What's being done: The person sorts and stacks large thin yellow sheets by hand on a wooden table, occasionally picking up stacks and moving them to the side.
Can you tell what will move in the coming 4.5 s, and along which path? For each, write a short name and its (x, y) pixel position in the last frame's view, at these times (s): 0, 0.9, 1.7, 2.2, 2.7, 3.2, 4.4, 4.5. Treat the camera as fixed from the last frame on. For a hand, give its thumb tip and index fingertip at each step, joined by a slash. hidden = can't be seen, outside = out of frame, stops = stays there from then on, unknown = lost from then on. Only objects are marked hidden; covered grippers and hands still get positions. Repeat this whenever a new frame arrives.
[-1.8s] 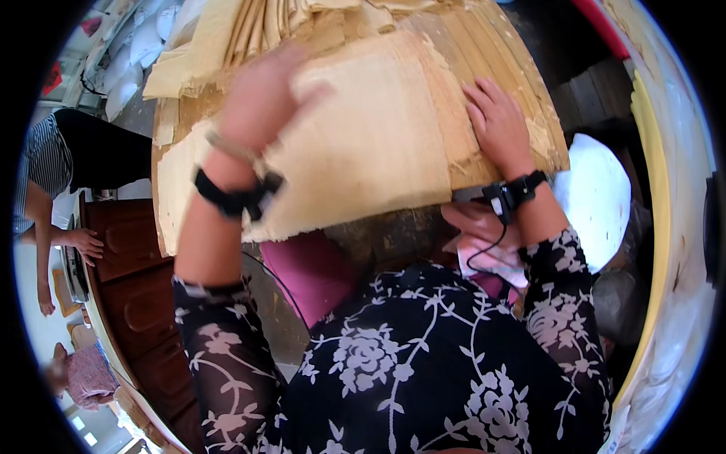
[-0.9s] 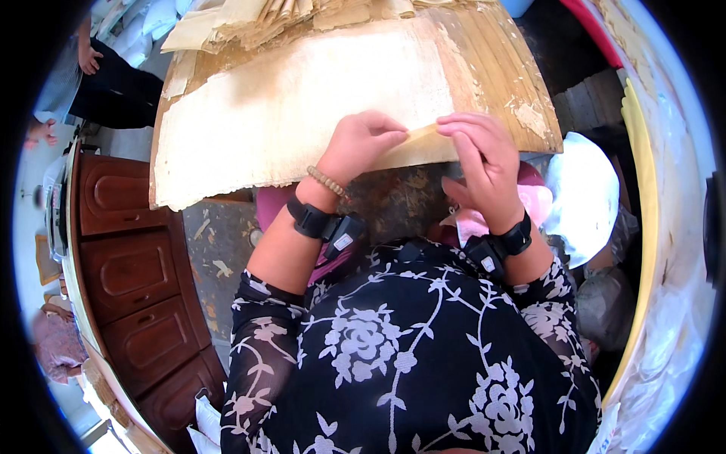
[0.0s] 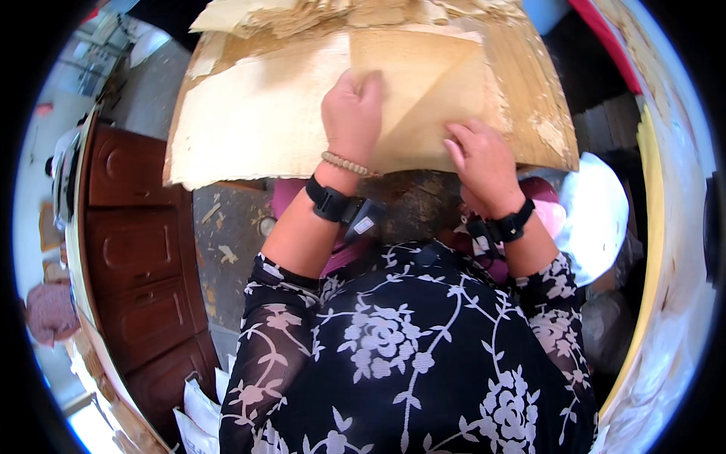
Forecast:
large thin yellow sheet: (323, 100) (335, 95) (284, 100) (300, 98) (351, 100) (299, 114) (318, 111) (318, 111)
left hand: (383, 78)/(385, 87) (312, 62)/(325, 62) (367, 24)/outside (350, 165)/(345, 146) (205, 153)/(222, 147) (174, 188)/(177, 188) (272, 130)/(273, 115) (279, 134)/(283, 120)
right hand: (452, 141)/(455, 131) (414, 84)/(428, 68) (366, 120)/(372, 84) (393, 75)/(391, 77) (481, 125)/(466, 119) (588, 163)/(588, 156) (643, 230)/(646, 231) (655, 231)/(657, 233)

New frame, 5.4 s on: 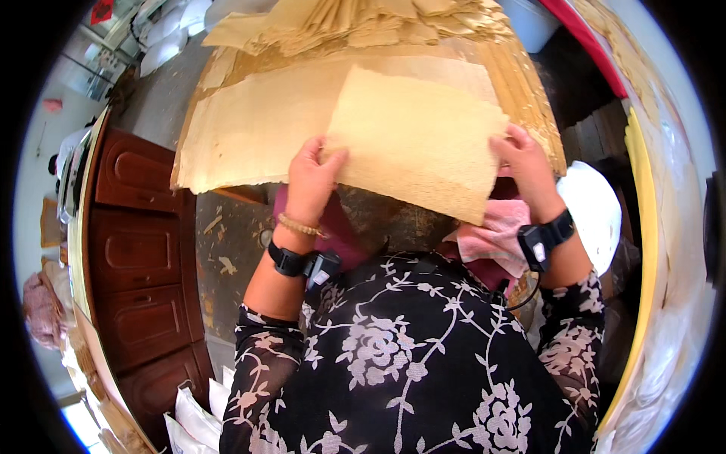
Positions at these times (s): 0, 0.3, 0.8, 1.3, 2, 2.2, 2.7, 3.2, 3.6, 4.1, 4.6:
large thin yellow sheet: (306, 119) (306, 119) (306, 119) (351, 118) (352, 114) (334, 112) (318, 113) (325, 116) (333, 116) (353, 124) (391, 138)
small thin yellow sheet: (414, 142) (345, 118) (372, 112) (340, 112) (340, 112) (340, 112) hidden hidden hidden hidden hidden
left hand: (345, 148)/(339, 134) (278, 134)/(256, 119) (374, 146)/(359, 114) (422, 162)/(417, 142) (427, 163)/(427, 135) (388, 134)/(366, 92) (264, 121)/(285, 111) (256, 133)/(255, 132) (262, 136)/(236, 122) (236, 183)/(239, 191) (358, 201)/(366, 201)
right hand: (493, 136)/(490, 128) (402, 90)/(416, 69) (520, 156)/(513, 150) (516, 150)/(494, 160) (505, 109)/(501, 109) (458, 53)/(443, 48) (281, 112)/(286, 116) (321, 83)/(321, 54) (359, 86)/(382, 65) (444, 88)/(446, 64) (409, 181)/(392, 151)

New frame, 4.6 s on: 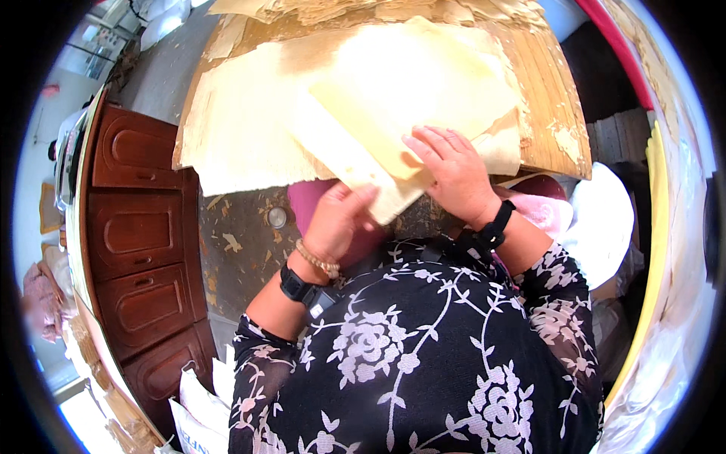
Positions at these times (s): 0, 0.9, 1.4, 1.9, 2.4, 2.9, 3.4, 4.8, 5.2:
large thin yellow sheet: (403, 119) (451, 125) (454, 105) (459, 101) (447, 103) (451, 93) (440, 104) (455, 93) (453, 89)
left hand: (371, 186)/(378, 186) (341, 159)/(370, 119) (398, 113)/(390, 105) (440, 149)/(445, 110) (394, 98)/(393, 101) (445, 108)/(441, 62) (430, 129)/(430, 95) (416, 105)/(421, 94) (417, 103)/(418, 95)
right hand: (425, 168)/(409, 137) (507, 171)/(501, 153) (508, 128)/(508, 125) (496, 125)/(504, 92) (512, 103)/(505, 106) (497, 87)/(506, 92) (459, 114)/(461, 84) (520, 81)/(521, 66) unknown

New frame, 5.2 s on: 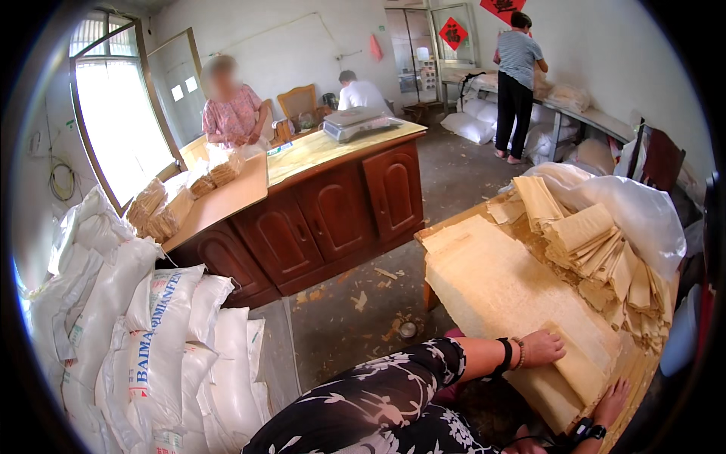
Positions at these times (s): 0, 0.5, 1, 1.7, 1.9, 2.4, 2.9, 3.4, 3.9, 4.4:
large thin yellow sheet: (574, 363) (566, 365) (558, 370) (558, 369) (557, 367) (555, 367) (554, 365) (594, 313) (577, 217) hidden
left hand: (550, 355)/(555, 351) (541, 358)/(545, 354) (531, 365)/(534, 362) (532, 363)/(536, 359) (528, 365)/(539, 358) (528, 366)/(540, 358) (529, 365)/(536, 359) (561, 298)/(572, 296) (573, 246)/(574, 232) (427, 299)/(426, 300)

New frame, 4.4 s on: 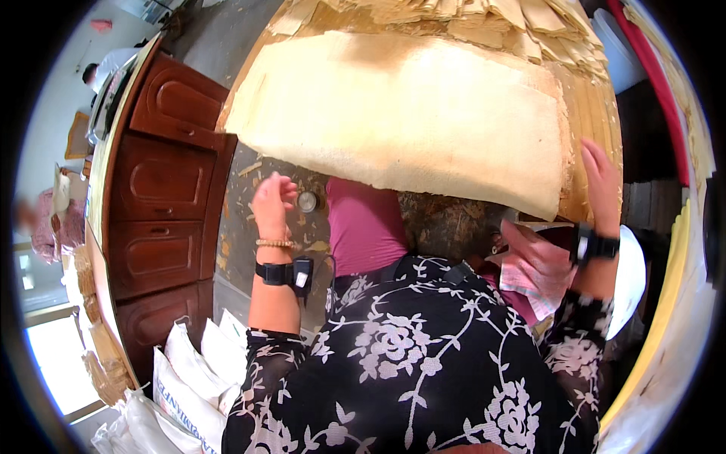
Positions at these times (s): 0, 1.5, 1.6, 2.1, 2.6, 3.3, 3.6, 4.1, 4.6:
small thin yellow sheet: hidden hidden hidden hidden (675, 304) (666, 293) (662, 293) (683, 283) (619, 168)
large thin yellow sheet: (403, 116) (406, 93) (404, 91) (413, 94) (433, 109) stops
left hand: (284, 174)/(287, 172) (304, 113)/(304, 114) (303, 118)/(303, 117) (381, 190)/(380, 184) (344, 198)/(345, 192) (380, 221)/(384, 217) (379, 220)/(377, 216) (384, 217)/(383, 212) (510, 156)/(511, 105)
right hand: (585, 150)/(582, 140) (578, 175)/(565, 175) (575, 174)/(563, 173) (570, 185)/(557, 177) (569, 217)/(561, 213) (645, 276)/(659, 288) (640, 282)/(643, 285) (682, 305)/(683, 305) (687, 232)/(684, 206)

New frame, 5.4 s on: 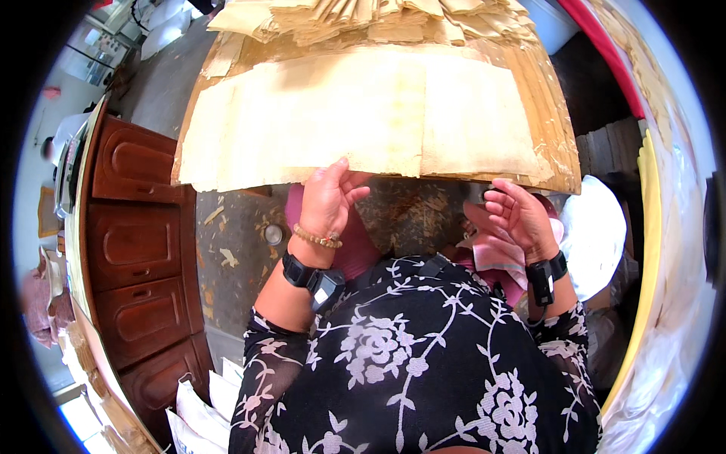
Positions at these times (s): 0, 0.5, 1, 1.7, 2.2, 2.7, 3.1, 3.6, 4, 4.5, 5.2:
large thin yellow sheet: (363, 119) (363, 119) (363, 119) (363, 119) (363, 119) (363, 119) (351, 106) (344, 104) (323, 112) (331, 110) (325, 107)
left hand: (342, 158)/(352, 157) (354, 160)/(370, 164) (380, 180)/(379, 178) (369, 151)/(357, 122) (368, 151)/(367, 124) (380, 152)/(372, 139) (384, 147)/(376, 130) (356, 136)/(354, 125) (302, 89)/(324, 106) (330, 106)/(330, 107) (336, 147)/(335, 135)
right hand: (509, 181)/(494, 181) (525, 184)/(507, 179) (544, 170)/(537, 167) (524, 155)/(543, 166) (542, 136)/(522, 157) (526, 169)/(516, 162) (520, 132)/(527, 123) (374, 114)/(368, 102) (342, 136)/(336, 117) (382, 129)/(379, 96) (384, 129)/(382, 99)

